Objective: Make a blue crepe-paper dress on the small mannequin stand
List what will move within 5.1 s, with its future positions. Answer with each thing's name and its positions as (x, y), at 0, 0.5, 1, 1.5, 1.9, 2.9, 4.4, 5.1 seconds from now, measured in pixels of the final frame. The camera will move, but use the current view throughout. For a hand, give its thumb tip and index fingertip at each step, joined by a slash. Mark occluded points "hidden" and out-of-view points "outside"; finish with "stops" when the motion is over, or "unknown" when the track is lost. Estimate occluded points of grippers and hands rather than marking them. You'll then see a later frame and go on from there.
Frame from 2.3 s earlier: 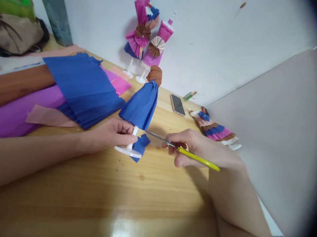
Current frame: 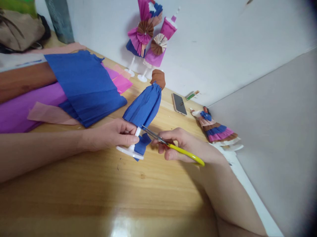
scissors with yellow and red handles: (167, 144) (168, 145) (168, 144) (166, 143) (166, 143) (165, 143) (164, 146) (172, 153)
right hand: (166, 160)/(158, 152) (164, 159)/(161, 154) (164, 158)/(161, 154) (163, 156)/(160, 153) (161, 156)/(159, 152) (159, 157)/(158, 153) (154, 158)/(153, 154) (162, 168)/(172, 162)

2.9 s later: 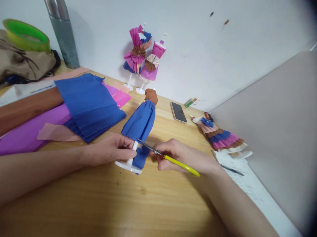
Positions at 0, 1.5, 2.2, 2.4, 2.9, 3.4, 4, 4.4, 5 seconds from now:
scissors with yellow and red handles: (163, 156) (162, 159) (171, 165) (171, 164) (174, 163) (172, 166) (173, 163) (170, 161) (169, 166)
right hand: (156, 171)/(158, 166) (151, 172)/(153, 167) (161, 182)/(172, 175) (162, 182)/(174, 173) (169, 185)/(165, 171) (169, 192)/(158, 174) (171, 186)/(161, 170) (169, 186)/(156, 169) (167, 192)/(169, 176)

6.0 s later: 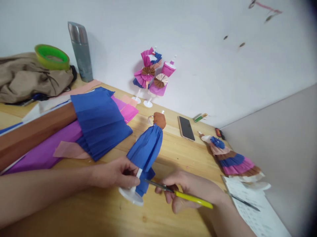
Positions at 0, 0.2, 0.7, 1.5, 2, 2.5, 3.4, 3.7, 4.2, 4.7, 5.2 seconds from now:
small mannequin with blue skirt and brown bodice: (147, 150) (146, 150) (146, 150) (145, 147) (140, 142) (138, 132) (142, 133) (143, 135) (142, 132) stops
scissors with yellow and red handles: (174, 192) (171, 192) (173, 192) (176, 202) (182, 195) (182, 181) (172, 176) (174, 176) (180, 174) (173, 176) (174, 172)
left hand: (142, 185)/(129, 187) (142, 186)/(130, 187) (143, 185)/(129, 186) (138, 187)/(130, 184) (143, 171)/(133, 177) (140, 160)/(131, 167) (144, 161)/(133, 168) (145, 163)/(133, 169) (144, 163)/(132, 168) (142, 159)/(130, 162) (142, 160)/(131, 164)
right hand: (169, 220)/(157, 198) (166, 216)/(155, 198) (165, 212)/(155, 197) outside/(148, 205) (181, 234)/(154, 194) (175, 197)/(159, 178) (166, 195)/(157, 183) (167, 194)/(156, 181) (174, 198)/(159, 170) (163, 191)/(158, 183) (162, 183)/(165, 184)

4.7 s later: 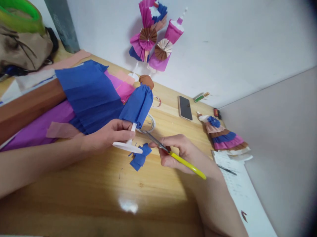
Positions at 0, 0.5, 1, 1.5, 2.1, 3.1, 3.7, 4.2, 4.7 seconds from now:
small mannequin with blue skirt and brown bodice: (137, 109) (138, 111) (139, 112) (141, 114) (145, 116) (148, 119) (149, 122) stops
scissors with yellow and red handles: (169, 152) (169, 149) (167, 148) (166, 149) (166, 153) (167, 155) (168, 158) stops
left hand: (138, 138)/(126, 141) (138, 139)/(127, 143) (141, 142)/(129, 146) (141, 146)/(130, 149) (142, 154)/(126, 151) (139, 157)/(127, 155) (139, 159)/(128, 158) (138, 162)/(129, 162) (139, 161)/(128, 162)
right hand: (159, 166)/(153, 159) (158, 158)/(161, 159) (156, 157)/(155, 156) (154, 160)/(159, 161) (154, 165)/(160, 163) (157, 170)/(157, 167) (161, 173)/(158, 169) (162, 177)/(159, 169) (162, 177)/(158, 167)

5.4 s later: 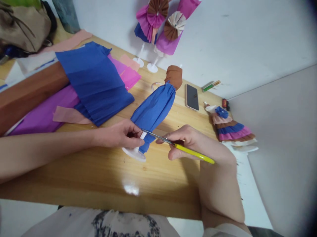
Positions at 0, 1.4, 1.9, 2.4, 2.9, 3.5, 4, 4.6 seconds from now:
small mannequin with blue skirt and brown bodice: (155, 110) (151, 106) (146, 92) (138, 67) (142, 80) (149, 73) (144, 89) (149, 93)
scissors with yellow and red handles: (174, 145) (173, 145) (189, 149) (165, 139) (174, 138) (156, 142) (184, 140) (173, 135)
left hand: (144, 147)/(133, 147) (144, 141)/(134, 142) (145, 132)/(136, 137) (143, 116)/(132, 122) (148, 120)/(132, 124) (144, 125)/(135, 129) (148, 125)/(133, 128) (152, 132)/(139, 134)
right hand: (166, 161)/(163, 153) (165, 161)/(162, 155) (183, 169)/(174, 154) (154, 146)/(159, 139) (174, 163)/(170, 143) (162, 141)/(149, 137) (213, 174)/(170, 141) (179, 150)/(153, 139)

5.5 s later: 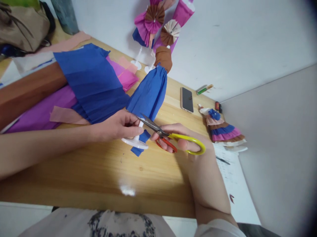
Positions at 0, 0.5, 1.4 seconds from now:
small mannequin with blue skirt and brown bodice: (150, 95) (149, 94) (143, 76)
scissors with yellow and red handles: (167, 135) (169, 140) (159, 147)
left hand: (144, 135)/(133, 136) (144, 132)/(133, 134) (135, 119)/(124, 123)
right hand: (183, 146)/(152, 141) (172, 157)/(154, 143) (168, 155)/(165, 151)

